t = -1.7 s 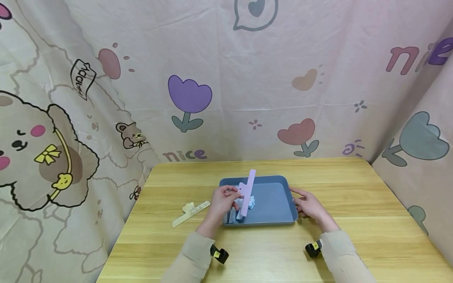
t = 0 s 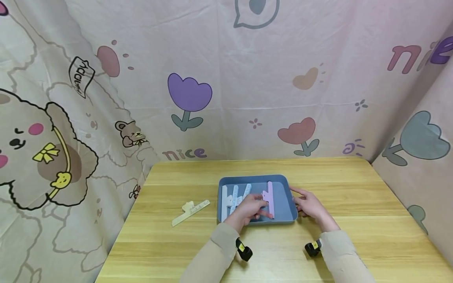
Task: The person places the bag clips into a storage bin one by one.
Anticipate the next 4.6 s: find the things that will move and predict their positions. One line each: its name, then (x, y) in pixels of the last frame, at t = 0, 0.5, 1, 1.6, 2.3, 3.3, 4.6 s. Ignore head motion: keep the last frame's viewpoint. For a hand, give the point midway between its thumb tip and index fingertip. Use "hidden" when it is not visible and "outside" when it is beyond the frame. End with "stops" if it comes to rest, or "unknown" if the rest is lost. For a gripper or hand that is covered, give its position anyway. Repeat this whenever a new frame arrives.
left hand: (263, 201) (253, 197) (232, 194) (222, 196) (218, 195) (203, 194) (181, 205)

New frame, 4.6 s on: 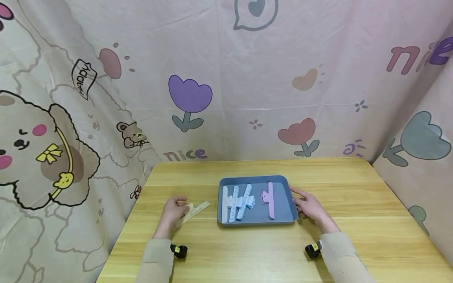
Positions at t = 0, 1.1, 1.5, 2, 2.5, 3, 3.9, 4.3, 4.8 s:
pale yellow bag clip: (190, 213) (194, 200) (197, 198) (214, 193) (237, 192) (246, 195) (262, 194) (270, 195) (276, 200)
left hand: (182, 205) (183, 198) (185, 194) (202, 190) (225, 187) (234, 190) (251, 191) (261, 192) (269, 197)
right hand: (289, 196) (289, 196) (289, 196) (289, 196) (289, 196) (290, 198) (292, 205) stops

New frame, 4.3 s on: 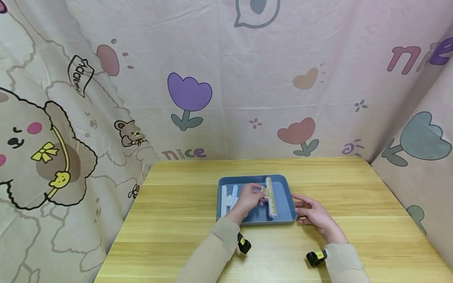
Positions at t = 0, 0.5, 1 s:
pale yellow bag clip: (270, 195) (276, 199) (278, 201)
left hand: (261, 192) (268, 196) (269, 199)

